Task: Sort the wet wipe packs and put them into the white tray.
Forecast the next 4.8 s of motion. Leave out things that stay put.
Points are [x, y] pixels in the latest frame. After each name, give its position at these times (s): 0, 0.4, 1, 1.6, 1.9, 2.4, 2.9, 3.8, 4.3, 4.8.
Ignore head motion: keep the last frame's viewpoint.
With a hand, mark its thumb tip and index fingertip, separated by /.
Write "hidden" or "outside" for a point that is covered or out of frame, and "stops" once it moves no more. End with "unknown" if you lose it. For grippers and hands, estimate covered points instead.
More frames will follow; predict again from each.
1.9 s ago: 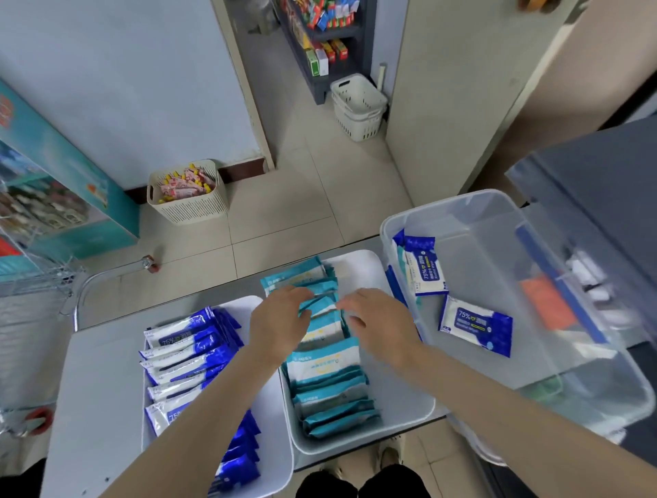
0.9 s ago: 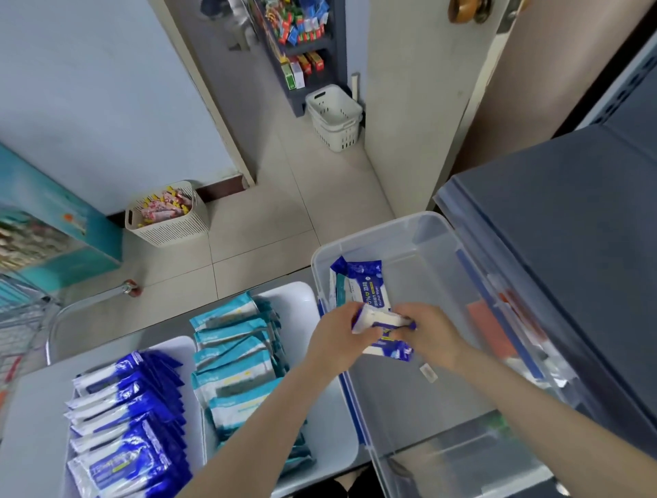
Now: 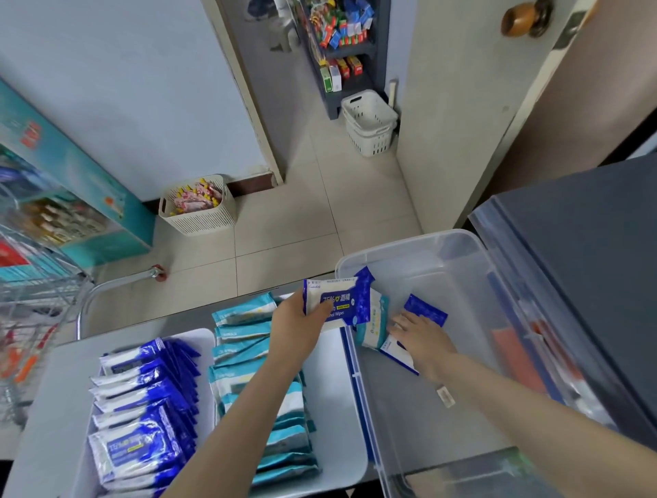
blue alcohol wipe pack: [338, 301] [331, 308] [346, 326] [361, 344] [332, 307] [323, 311] [298, 325] [120, 403] [99, 471] [123, 482]
blue alcohol wipe pack: [413, 332] [423, 353] [368, 334] [361, 378] [329, 342] [322, 346] [301, 359] [135, 431] [113, 488] hidden
teal wet wipe pack: [374, 319] [374, 319] [374, 319] [374, 319] [382, 323] [398, 336] [398, 325] [241, 414] [265, 420] [265, 420]
left hand: [326, 298]/[325, 294] [316, 298]/[318, 300] [359, 329]/[351, 321] [360, 363]/[340, 362] [326, 329]/[312, 336] [320, 330]/[308, 331] [298, 344]/[286, 343] [117, 430]/[109, 433] [98, 488]/[75, 495] [91, 467]/[105, 440]
right hand: [418, 356]/[390, 319] [421, 348]/[427, 345] [361, 317]/[360, 297] [368, 346]/[357, 329] [401, 334]/[387, 316] [403, 335]/[419, 326] [404, 326]/[408, 325] [261, 404]/[258, 399] [116, 473]/[118, 426] [148, 450]/[151, 429]

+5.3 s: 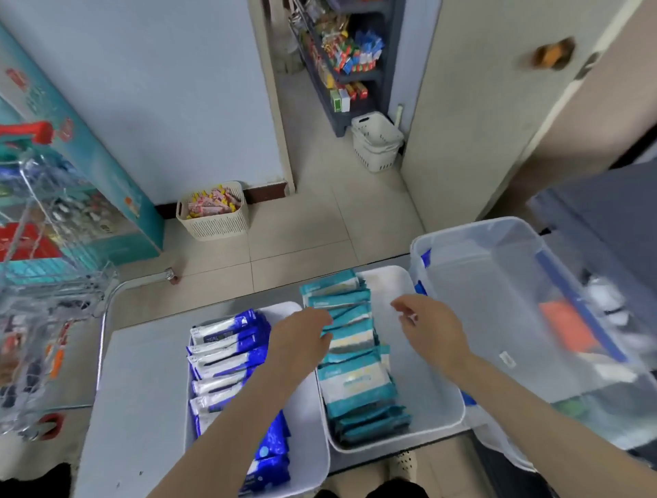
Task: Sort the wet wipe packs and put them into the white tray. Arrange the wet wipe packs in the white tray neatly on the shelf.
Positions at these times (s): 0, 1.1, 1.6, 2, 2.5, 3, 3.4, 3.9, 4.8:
white tray of blue wipe packs: [259, 400] [259, 400] [259, 400] [259, 400] [259, 400] [254, 399] [218, 420] [204, 417] [464, 473]
blue alcohol wipe pack: [424, 265] [454, 272] [357, 336] [250, 401] [247, 430] hidden hidden hidden hidden
left hand: [330, 324]/[333, 310] [448, 264]/[435, 257] [339, 337]/[333, 337] [204, 407]/[193, 409] [196, 420]/[194, 404] [179, 417]/[177, 431] [150, 428]/[143, 448] [125, 411]/[102, 438] [342, 326]/[303, 355]
right hand: [404, 315]/[392, 303] [456, 244]/[458, 249] [367, 325]/[369, 321] [258, 388]/[250, 383] [256, 400]/[251, 385] [287, 402]/[275, 392] [267, 418]/[270, 403] [269, 404]/[263, 418] outside

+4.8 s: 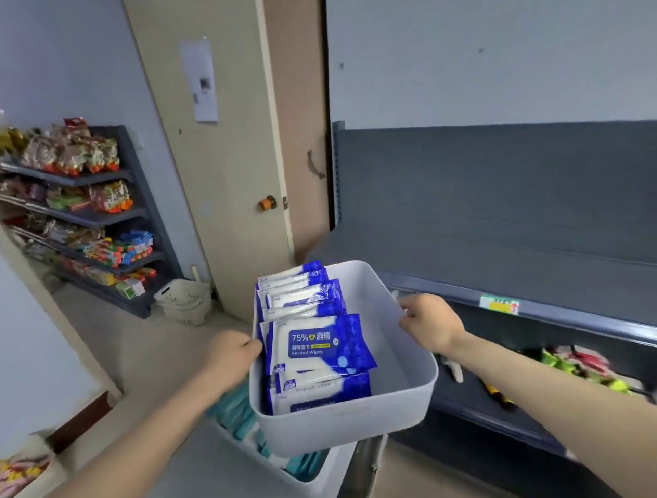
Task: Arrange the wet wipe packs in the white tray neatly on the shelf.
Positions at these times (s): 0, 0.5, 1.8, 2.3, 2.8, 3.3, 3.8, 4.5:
white tray of blue wipe packs: [342, 354] [526, 302] outside outside outside outside outside outside
blue alcohol wipe pack: [320, 344] [320, 344] [320, 344] [320, 344] [320, 344] outside hidden hidden
left hand: [254, 341]/[245, 357] [455, 260]/[446, 271] outside outside outside outside outside outside
right hand: [409, 322]/[402, 326] [633, 274]/[644, 277] outside outside outside outside outside outside

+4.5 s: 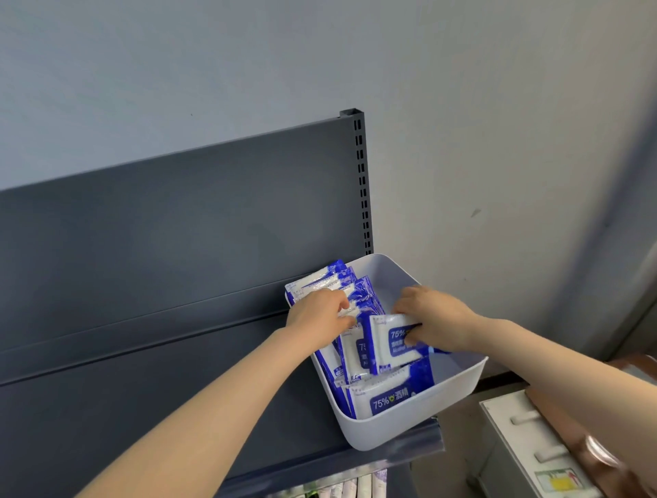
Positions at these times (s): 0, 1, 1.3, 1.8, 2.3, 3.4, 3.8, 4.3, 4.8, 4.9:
bunch of blue alcohol wipe packs: [402, 340] [332, 290] [263, 315] [215, 363] [220, 367] [214, 348] [208, 345] [211, 353] [196, 362] [197, 358]
bunch of blue alcohol wipe packs: [354, 327] [245, 297] [183, 320] [192, 335] [210, 334] [213, 321] [207, 321] [208, 324] [195, 324] [195, 321]
left hand: [357, 314]/[347, 300] [230, 296]/[222, 286] [165, 321]/[166, 308] [172, 334]/[179, 321] [190, 338]/[188, 323] [172, 346]/[167, 327] [170, 345]/[167, 329] [176, 354]/[167, 333] [171, 327]/[178, 311] [186, 321]/[197, 309]
right hand: [401, 338]/[392, 317] [329, 290]/[324, 271] [257, 312]/[248, 296] [198, 357]/[199, 342] [201, 359]/[204, 345] [215, 336]/[231, 318] [211, 329]/[225, 317] [212, 336]/[230, 311] [210, 318]/[220, 294] [217, 313]/[219, 288]

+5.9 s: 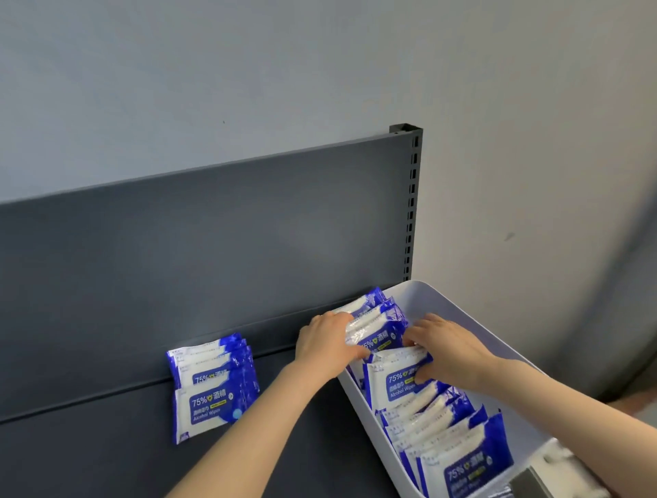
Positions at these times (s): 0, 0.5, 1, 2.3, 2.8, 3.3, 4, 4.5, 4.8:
bunch of blue alcohol wipe packs: [376, 325] [343, 298] [190, 408] [197, 401] [202, 404] [208, 409] stops
bunch of blue alcohol wipe packs: [402, 377] [386, 330] [231, 400] [190, 440] [196, 444] [202, 449] stops
bunch of blue alcohol wipe packs: [359, 304] [359, 304] [359, 304] [359, 304] [359, 304] [350, 333] [369, 330] [409, 312] [425, 327]
bunch of blue alcohol wipe packs: [464, 462] [464, 462] [464, 462] [464, 462] [464, 462] [464, 462] [464, 462] [464, 462] [472, 450]
left hand: [367, 346]/[352, 318] [332, 313]/[330, 294] [191, 408]/[183, 377] [173, 413]/[167, 391] [181, 417]/[169, 393] [255, 356]/[263, 345] [335, 339]/[343, 328] [476, 425]/[454, 407] [474, 464]/[447, 452]
right hand: [408, 372]/[397, 339] [402, 333]/[401, 312] [257, 398]/[258, 371] [213, 421]/[239, 375] [218, 422]/[246, 376] [332, 318]/[319, 303] [369, 338]/[370, 311] [424, 321]/[427, 294] [445, 339]/[446, 313]

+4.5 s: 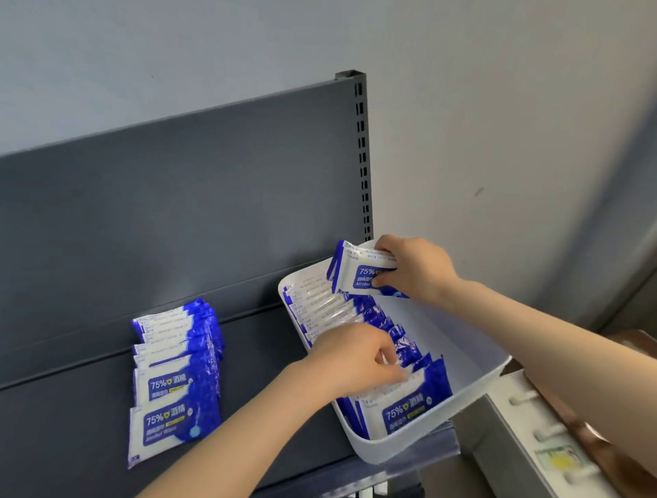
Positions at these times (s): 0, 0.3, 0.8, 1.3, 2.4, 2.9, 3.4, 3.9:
bunch of blue alcohol wipe packs: [370, 271] [385, 285] [359, 259] [228, 335] [169, 474] [167, 487] [161, 490] [159, 489]
bunch of blue alcohol wipe packs: [404, 400] [413, 394] [350, 327] [145, 447] [160, 414] [155, 431] [152, 438] [148, 440]
left hand: [411, 371]/[397, 357] [412, 407]/[387, 397] [341, 341]/[320, 326] [137, 461]/[132, 445] [140, 410]/[152, 396] [101, 444]/[104, 439] [121, 478]/[112, 464] [123, 478]/[120, 474]
right hand: [374, 277]/[378, 251] [392, 294]/[395, 268] [383, 267]/[377, 252] [220, 352]/[228, 328] [151, 474]/[150, 429] [182, 454]/[192, 408] [187, 456]/[203, 411] [185, 430]/[203, 409]

